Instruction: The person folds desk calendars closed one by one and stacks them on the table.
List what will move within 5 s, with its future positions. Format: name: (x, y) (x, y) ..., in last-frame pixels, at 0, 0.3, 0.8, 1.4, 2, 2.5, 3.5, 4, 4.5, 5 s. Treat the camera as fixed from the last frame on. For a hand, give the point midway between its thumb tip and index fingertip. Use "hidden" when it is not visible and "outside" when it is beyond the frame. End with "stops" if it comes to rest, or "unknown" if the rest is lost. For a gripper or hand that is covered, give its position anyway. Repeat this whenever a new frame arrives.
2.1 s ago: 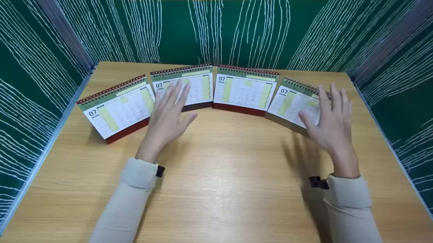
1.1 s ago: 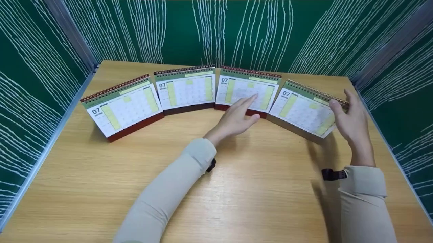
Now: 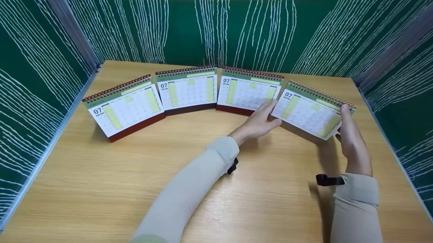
left hand: (288, 108) (289, 108) (289, 107) (289, 106) (289, 107) (290, 105) (287, 100) stops
right hand: (350, 104) (352, 104) (348, 103) (361, 91) (366, 81) (374, 81) (376, 93) (377, 97) (367, 105) (363, 107)

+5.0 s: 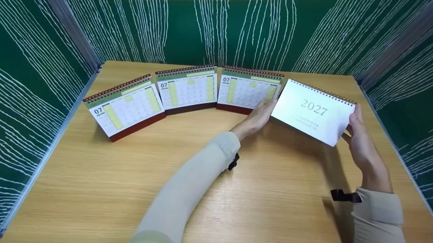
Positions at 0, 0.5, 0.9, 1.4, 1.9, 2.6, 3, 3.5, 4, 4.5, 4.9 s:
desk calendar with tan base: (313, 111) (313, 111) (313, 110) (313, 111) (314, 111) (314, 115) (308, 117) (288, 120) (264, 122) (245, 124) (239, 126)
left hand: (285, 99) (288, 101) (289, 100) (289, 102) (289, 103) (290, 102) (281, 102) (261, 105) (239, 108) (222, 108) (217, 109)
right hand: (364, 105) (357, 106) (359, 106) (356, 107) (356, 107) (362, 109) (356, 107) (335, 106) (309, 106) (285, 108) (277, 108)

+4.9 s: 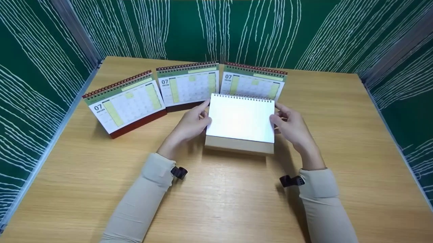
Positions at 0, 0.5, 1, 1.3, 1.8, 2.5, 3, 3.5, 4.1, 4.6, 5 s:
desk calendar with tan base: (240, 124) (238, 126) (237, 130) (237, 133) (236, 135) (235, 138) stops
left hand: (219, 107) (218, 108) (220, 112) (220, 113) (220, 115) (221, 121) (220, 121) (220, 120) (227, 119) (232, 118) (233, 123)
right hand: (280, 106) (278, 109) (275, 112) (272, 113) (270, 116) (267, 120) (267, 122) (269, 120) (267, 114) (257, 117) (252, 126)

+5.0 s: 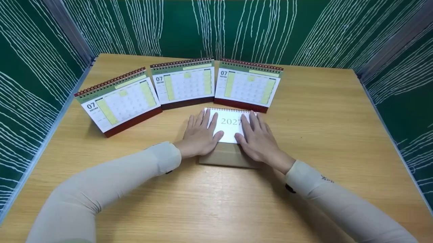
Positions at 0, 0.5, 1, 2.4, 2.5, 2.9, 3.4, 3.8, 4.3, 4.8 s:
left hand: (229, 120) (231, 124) (231, 124) (231, 125) (231, 125) (231, 126) (228, 125) (221, 119) (215, 118) (213, 121)

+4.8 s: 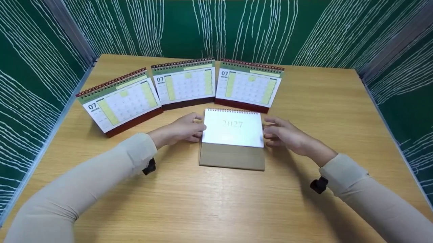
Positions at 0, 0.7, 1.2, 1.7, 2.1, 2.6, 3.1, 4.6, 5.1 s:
desk calendar with tan base: (233, 138) (233, 138) (233, 138) (234, 139) (238, 139) (246, 140) (262, 142) (307, 140) (310, 137)
left hand: (214, 122) (213, 125) (215, 125) (217, 125) (220, 125) (228, 128) (242, 129) (289, 128) (296, 127)
right hand: (272, 123) (271, 125) (269, 123) (268, 123) (273, 123) (282, 125) (297, 127) (342, 122) (345, 120)

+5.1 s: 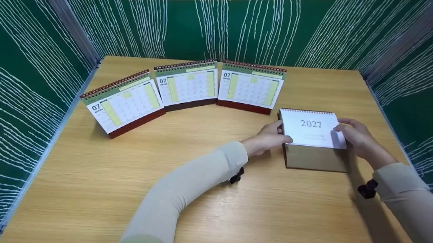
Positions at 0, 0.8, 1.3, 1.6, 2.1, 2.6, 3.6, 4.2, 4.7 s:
left hand: (298, 129) (299, 129) (299, 129) (299, 129) (284, 122) (248, 95) (229, 87) (232, 89) (232, 89)
right hand: (348, 122) (349, 123) (347, 124) (346, 124) (343, 118) (314, 97) (289, 77) (288, 77) (291, 70)

